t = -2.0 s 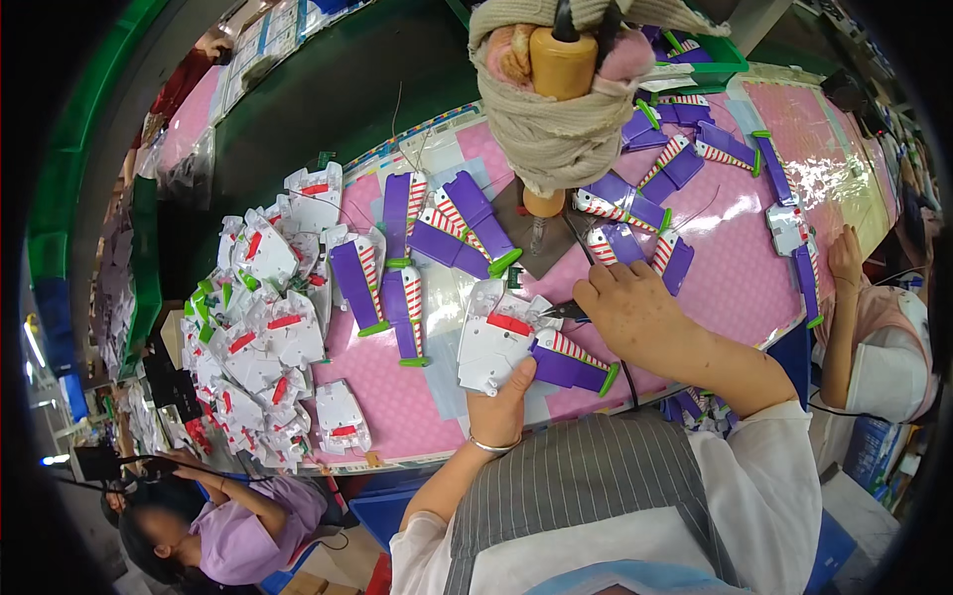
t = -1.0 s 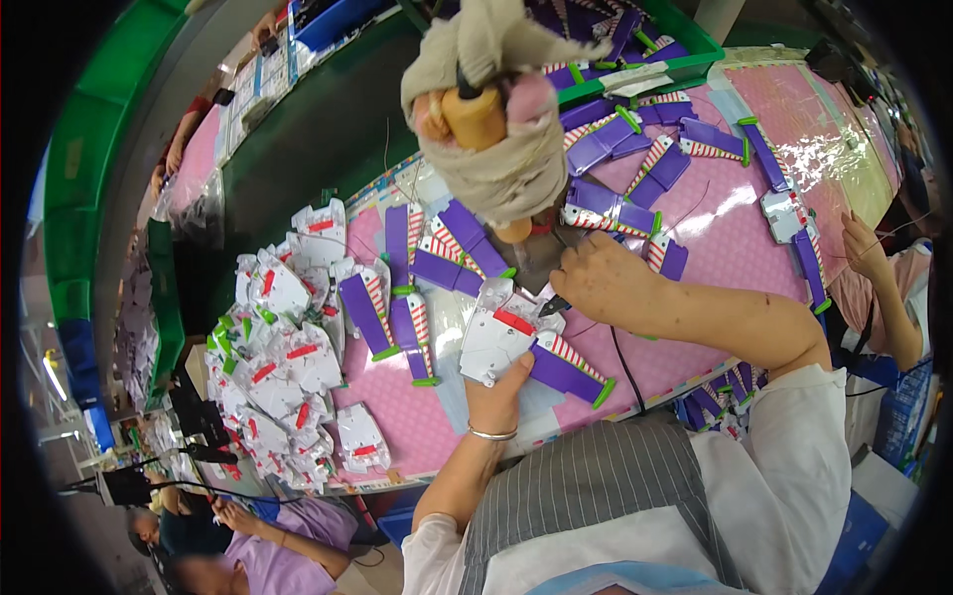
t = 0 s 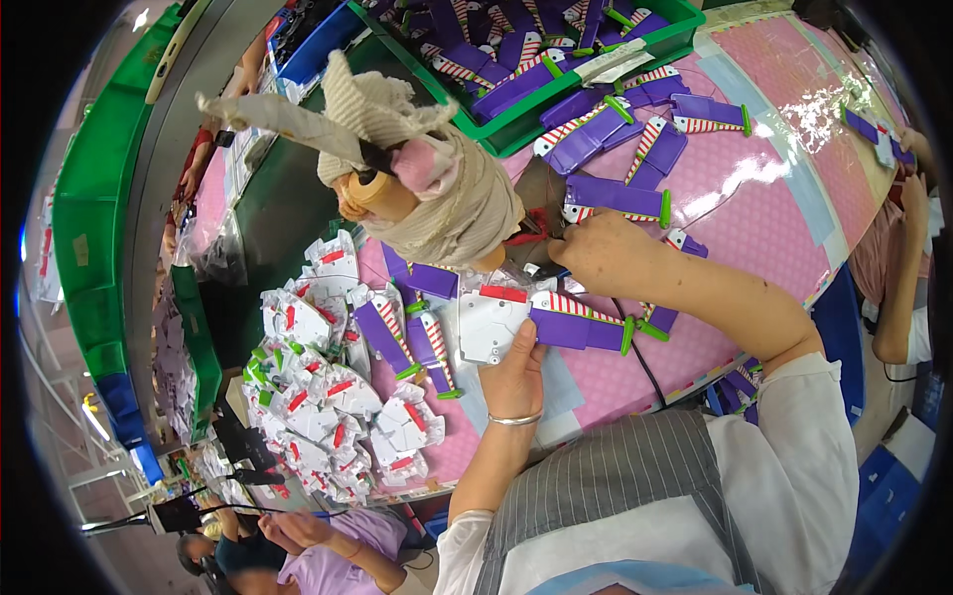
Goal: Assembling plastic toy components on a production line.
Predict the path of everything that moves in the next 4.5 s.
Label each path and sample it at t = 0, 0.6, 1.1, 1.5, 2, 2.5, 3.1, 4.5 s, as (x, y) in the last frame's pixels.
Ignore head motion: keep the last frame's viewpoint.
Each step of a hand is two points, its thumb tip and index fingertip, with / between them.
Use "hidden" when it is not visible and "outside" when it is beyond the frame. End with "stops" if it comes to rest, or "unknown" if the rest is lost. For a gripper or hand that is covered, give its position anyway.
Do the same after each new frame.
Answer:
white toy body with red stripe and purple wing: (491, 320) (488, 321) (494, 320) (568, 382) (571, 392) (571, 392) (571, 392) (575, 407)
small dark-handled cutters: (548, 271) (547, 272) (550, 270) (600, 335) (606, 342) (643, 354) (619, 376) (607, 376)
purple striped toy wing: (429, 278) (429, 278) (429, 278) (429, 278) (429, 278) (429, 278) (458, 282) (383, 393)
purple striped toy wing: (387, 333) (387, 333) (387, 333) (387, 333) (386, 311) (387, 337) hidden (412, 357)
left hand: (527, 324)/(505, 300) (523, 325)/(503, 302) (530, 325)/(510, 301) (579, 417)/(558, 364) (402, 321)/(359, 298) (405, 352)/(356, 317) (457, 287)/(431, 247) (381, 422)/(382, 389)
right hand: (579, 265)/(570, 251) (580, 267)/(570, 256) (585, 268)/(574, 254) (623, 316)/(624, 311) (627, 329)/(624, 324) (650, 337)/(628, 328) (630, 393)/(597, 379) (625, 382)/(591, 366)

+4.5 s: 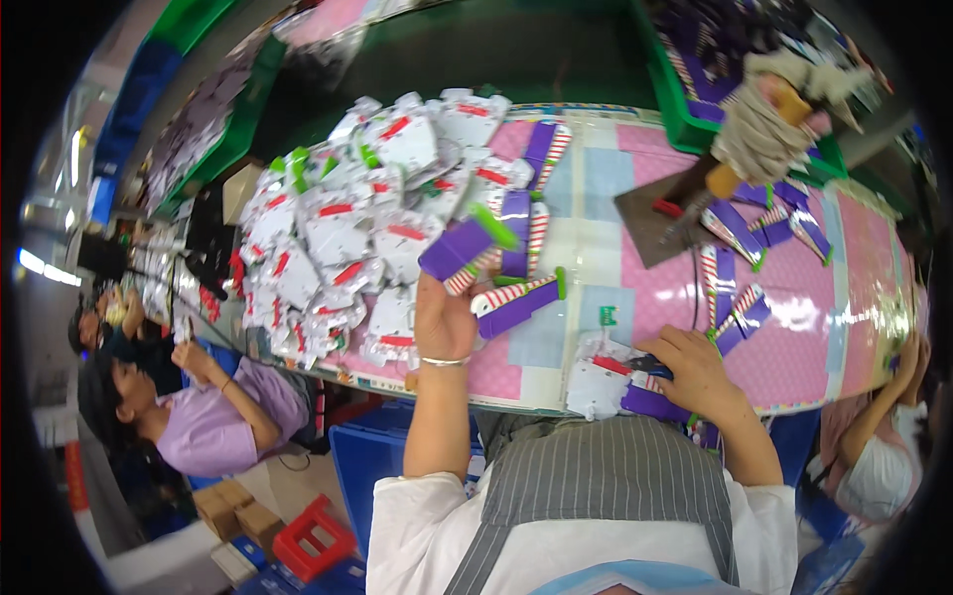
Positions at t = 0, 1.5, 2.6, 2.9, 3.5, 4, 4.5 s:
white toy body with red stripe and purple wing: (600, 379) (593, 402) (593, 402) (593, 402) (602, 381) (614, 386) (619, 391)
small dark-handled cutters: (649, 364) (667, 314) (638, 335) (657, 346) (613, 356) (623, 357) (615, 362)
purple striped toy wing: (518, 302) (634, 350) (602, 352) (618, 354) (542, 413) (543, 381) (538, 394)
purple striped toy wing: (465, 248) (550, 344) (504, 293) (488, 227) (478, 236) stops
left hand: (427, 279)/(447, 250) (552, 335)/(566, 309) (492, 298)/(508, 264) (470, 276)/(458, 252) (535, 411)/(545, 395) (558, 372)/(556, 352) (553, 390)/(556, 364)
right hand: (656, 380)/(645, 347) (646, 334)/(629, 316) (604, 352)/(602, 329) (629, 354)/(627, 331) (627, 368)/(609, 338) (632, 372)/(623, 350) (633, 375)/(620, 356)

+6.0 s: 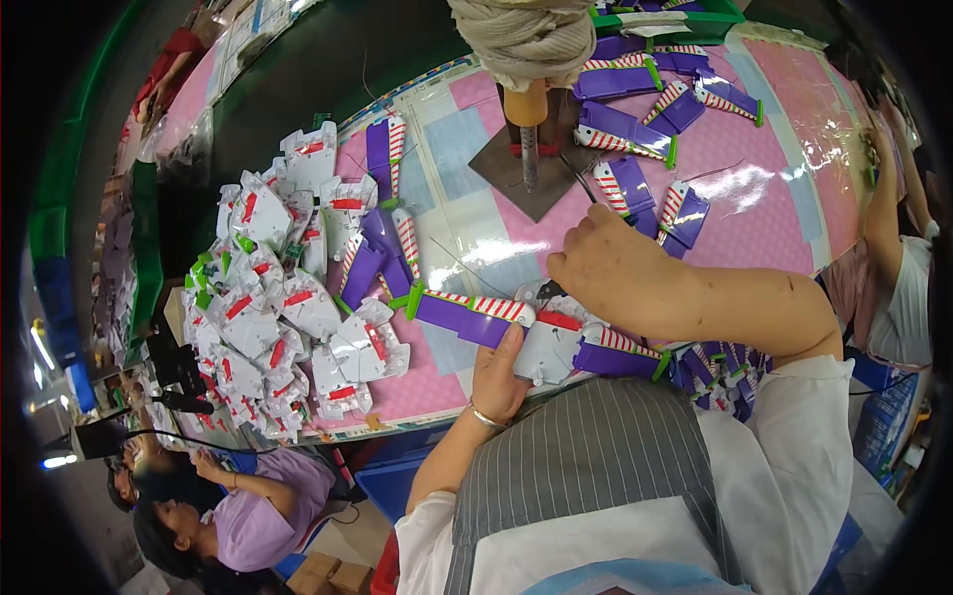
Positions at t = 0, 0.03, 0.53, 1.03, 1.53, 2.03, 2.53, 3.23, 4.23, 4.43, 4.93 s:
white toy body with red stripe and purple wing: (549, 342) (548, 341) (520, 267) (511, 254) (510, 252) (511, 250) (559, 347) (558, 367) (578, 354) (587, 370) (777, 152)
small dark-handled cutters: (551, 289) (549, 287) (553, 210) (546, 195) (543, 191) (545, 191) (565, 287) (578, 317) (637, 301) (654, 338) (827, 185)
purple striped toy wing: (469, 317) (467, 314) (454, 226) (443, 207) (441, 205) (443, 201) (488, 311) (470, 345) (490, 335) (493, 363) (764, 97)
left hand: (513, 326)/(523, 304) (511, 325)/(521, 304) (468, 233)/(497, 218) (461, 213)/(495, 201) (469, 211)/(496, 201) (465, 208)/(499, 198) (517, 348)/(535, 329) (546, 358)/(531, 315) (563, 351)/(548, 315) (563, 393)/(546, 329) (406, 388)/(409, 353)
right hand: (590, 282)/(583, 272) (591, 284)/(585, 274) (585, 214)/(576, 207) (593, 215)/(576, 202) (592, 212)/(576, 203) (593, 215)/(577, 202) (617, 284)/(606, 275) (619, 316)/(609, 299) (624, 312)/(621, 281) (636, 344)/(628, 317) (826, 188)/(828, 179)

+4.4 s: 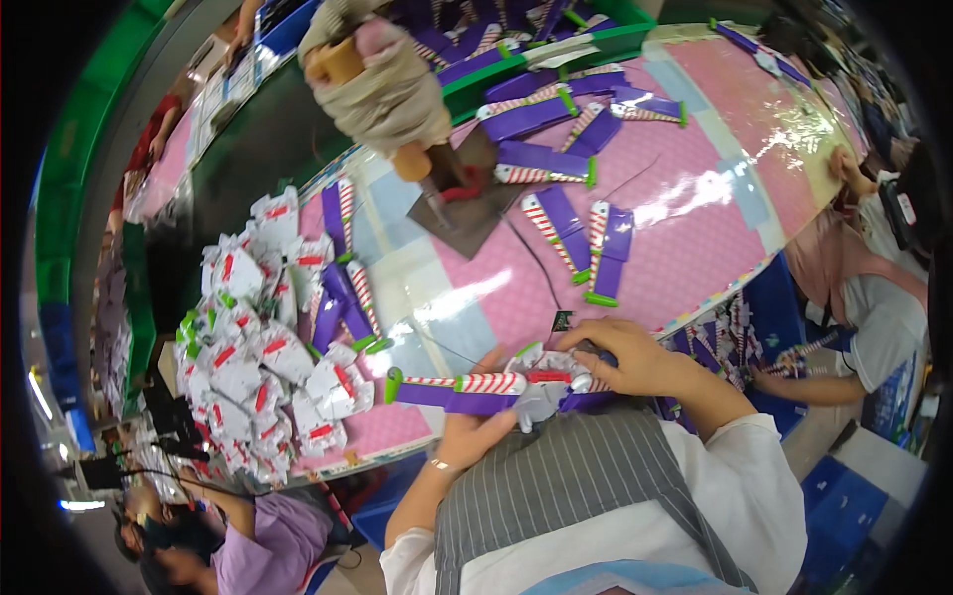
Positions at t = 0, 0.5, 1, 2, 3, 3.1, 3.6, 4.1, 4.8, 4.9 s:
white toy body with red stripe and purple wing: (542, 391) (704, 150) stops
small dark-handled cutters: (596, 351) (770, 171) (612, 255) (583, 379) (549, 350) (547, 351) (533, 353) (527, 345) (510, 320) (511, 295)
purple striped toy wing: (454, 393) (683, 98) stops
white toy body with red stripe: (338, 387) (356, 382) (450, 338) (457, 344) (469, 368) (469, 370) (460, 364) (462, 357) (440, 331) (433, 334)
purple striped toy wing: (608, 251) (608, 251) (613, 230) (548, 399) (536, 363) (535, 365) (524, 368) (526, 367) (514, 347) (509, 343)
left hand: (513, 412)/(494, 356) (379, 422)/(377, 390) (493, 357)/(472, 327) (462, 381)/(429, 355) (462, 368)/(450, 327) (462, 369)/(448, 329) (453, 359)/(441, 322) (455, 351)/(435, 313) (471, 348)/(450, 322) (465, 350)/(443, 325)
right hand: (578, 359)/(568, 335) (769, 174)/(770, 164) (612, 268)/(622, 238) (559, 394)/(544, 382) (552, 358)/(513, 337) (554, 356)/(507, 336) (535, 361)/(499, 332) (524, 356)/(502, 330) (506, 330)/(493, 293) (521, 308)/(519, 277)

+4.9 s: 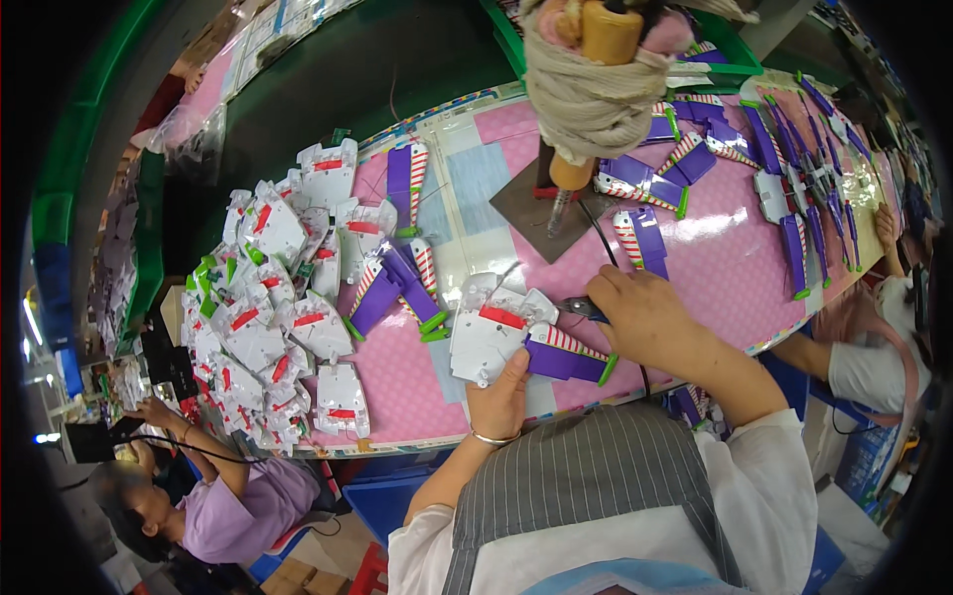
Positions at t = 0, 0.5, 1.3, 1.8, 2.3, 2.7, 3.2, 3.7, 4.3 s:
small dark-handled cutters: (582, 308) (565, 302) (556, 237) (558, 239) (565, 240) (587, 317) (606, 328) (646, 334) (551, 362)
purple striped toy wing: (372, 296) (372, 296) (372, 296) (372, 296) (372, 296) (372, 296) (407, 285) (409, 339) (409, 339)
white toy body with red stripe: (491, 333) (500, 322) (496, 260) (499, 261) (504, 263) (540, 350) (544, 376) (544, 376) (528, 387)
purple striped toy wing: (569, 356) (571, 354) (585, 299) (590, 294) (595, 294) (611, 371) (614, 381) (614, 381) (573, 395)
purple striped toy wing: (405, 184) (405, 184) (405, 184) (405, 184) (405, 184) (405, 184) (405, 184) (405, 184) (374, 255)
left hand: (523, 355)/(501, 324) (530, 348)/(507, 316) (524, 285)/(508, 253) (532, 283)/(514, 251) (537, 285)/(516, 252) (551, 391)/(534, 341) (443, 305)/(394, 261) (442, 214)/(416, 188) (361, 257)/(300, 248)
right hand: (589, 323)/(594, 291) (592, 302)/(595, 290) (589, 253)/(582, 237) (587, 249)/(582, 236) (592, 249)/(587, 239) (611, 303)/(608, 299) (618, 332)/(597, 309) (644, 337)/(629, 300) (574, 369)/(557, 346)

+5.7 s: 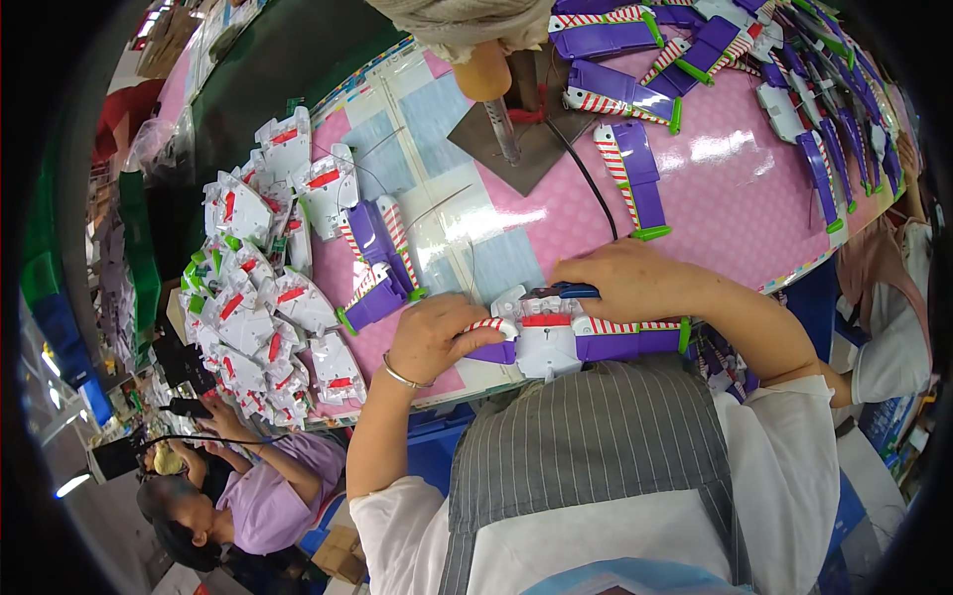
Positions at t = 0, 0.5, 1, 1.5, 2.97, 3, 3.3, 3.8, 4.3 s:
small dark-handled cutters: (570, 290) (598, 289) (560, 258) (567, 257) (542, 168) (542, 168) (542, 169) (547, 161) (585, 234)
white toy body with red stripe: (546, 339) (544, 333) (557, 316) (557, 317) (505, 230) (505, 230) (503, 230) (512, 219) (570, 291)
purple striped toy wing: (633, 338) (622, 343) (628, 332) (624, 336) (598, 267) (598, 267) (601, 265) (605, 254) (644, 307)
purple striped toy wing: (488, 342) (451, 315) (472, 285) (472, 286) (437, 175) (437, 175) (437, 175) (440, 167) (499, 263)
left hand: (501, 341)/(485, 319) (495, 347)/(507, 326) (515, 298)/(529, 274) (521, 303)/(528, 269) (446, 194)/(485, 180) (446, 194)/(485, 180) (445, 194)/(483, 179) (461, 181)/(491, 167) (526, 291)/(541, 270)
right hand: (583, 307)/(559, 287) (592, 308)/(567, 275) (616, 254)/(590, 228) (616, 250)/(611, 234) (596, 193)/(575, 173) (595, 192)/(575, 172) (598, 193)/(575, 173) (591, 194)/(575, 167) (600, 227)/(567, 205)

